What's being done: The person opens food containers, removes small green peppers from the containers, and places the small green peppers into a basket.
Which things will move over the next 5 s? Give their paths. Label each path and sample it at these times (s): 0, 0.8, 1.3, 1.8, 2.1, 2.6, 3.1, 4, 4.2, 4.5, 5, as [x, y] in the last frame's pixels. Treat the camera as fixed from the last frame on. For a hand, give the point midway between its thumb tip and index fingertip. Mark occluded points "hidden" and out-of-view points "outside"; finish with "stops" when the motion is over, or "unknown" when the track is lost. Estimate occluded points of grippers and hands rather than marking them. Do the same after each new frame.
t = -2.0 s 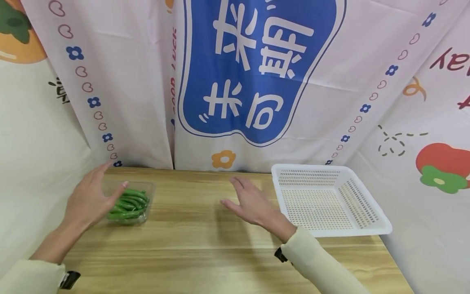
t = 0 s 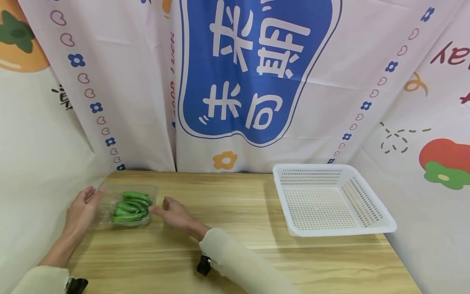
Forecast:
clear plastic clamshell container of peppers: [126, 207] [126, 207] [126, 207] [136, 204] [147, 201] [170, 201] [190, 205] [212, 211] [215, 213] [217, 215] [219, 218]
small green pepper: [128, 219] [128, 218] [128, 218] [138, 217] [150, 214] [173, 215] [194, 217] [218, 225] [219, 227] [222, 229] [223, 231]
left hand: [90, 186] [90, 191] [92, 193] [101, 191] [112, 191] [137, 191] [159, 196] [181, 205] [184, 207] [186, 210] [188, 212]
right hand: [152, 201] [142, 206] [141, 205] [148, 204] [162, 199] [187, 200] [204, 208] [227, 211] [231, 212] [235, 214] [234, 218]

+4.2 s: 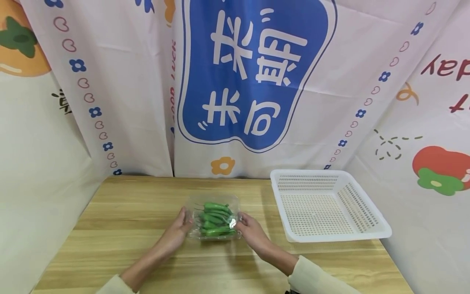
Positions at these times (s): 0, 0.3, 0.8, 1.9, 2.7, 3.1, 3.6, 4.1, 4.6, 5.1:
left hand: [182, 212] [184, 214] [186, 217] [181, 217] [178, 234] [182, 245] stops
right hand: [229, 217] [233, 219] [232, 223] [237, 216] [212, 224] [197, 234] [188, 239] [185, 242] stops

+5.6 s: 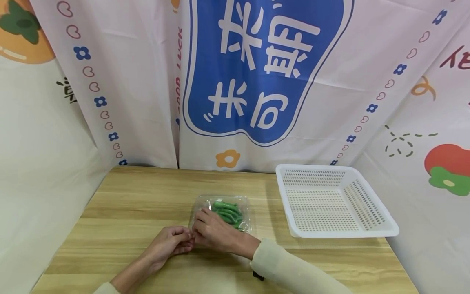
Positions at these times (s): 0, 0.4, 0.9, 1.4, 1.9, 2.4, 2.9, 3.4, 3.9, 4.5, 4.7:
left hand: [189, 235] [188, 235] [189, 236] [188, 235] [187, 235] [188, 234] [178, 229] [172, 203] [195, 202] [218, 211] [226, 216]
right hand: [188, 232] [189, 232] [189, 232] [188, 228] [188, 230] [185, 233] [196, 223] [218, 212] [237, 210] [247, 217] [247, 222]

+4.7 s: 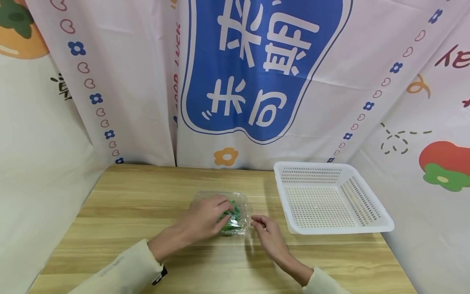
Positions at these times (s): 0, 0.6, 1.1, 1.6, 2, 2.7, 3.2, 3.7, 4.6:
left hand: [226, 214] [239, 224] [238, 227] [237, 229] [236, 228] [236, 229] [236, 230] [239, 227] [234, 220]
right hand: [246, 220] [241, 232] [238, 233] stops

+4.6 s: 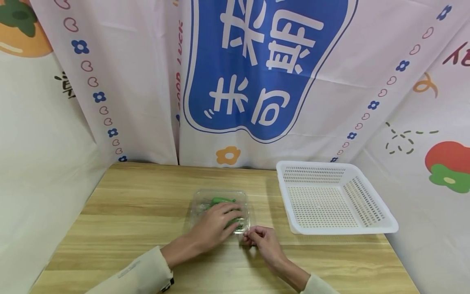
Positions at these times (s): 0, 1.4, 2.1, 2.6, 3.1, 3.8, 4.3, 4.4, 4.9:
left hand: [236, 219] [194, 172] [193, 172] [192, 181] [191, 185] [190, 189] [190, 192] [190, 193] [189, 196]
right hand: [238, 233] [238, 233] [238, 234] [238, 234] [238, 234] [241, 238] [244, 233] [240, 229] [227, 220]

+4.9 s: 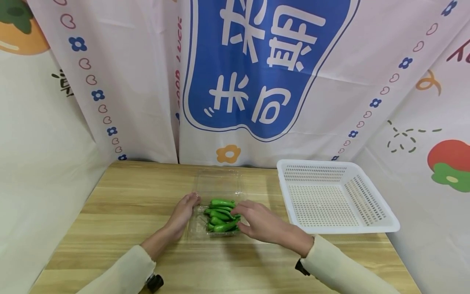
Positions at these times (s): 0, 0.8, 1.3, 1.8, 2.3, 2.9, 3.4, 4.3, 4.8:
small green pepper: [224, 227] [224, 227] [221, 228] [221, 228] [219, 227] [219, 224] [219, 219] [237, 191] [258, 178]
right hand: [227, 219] [219, 222] [219, 226] [218, 227] [220, 227] [216, 226] [215, 220] [231, 195] [250, 182]

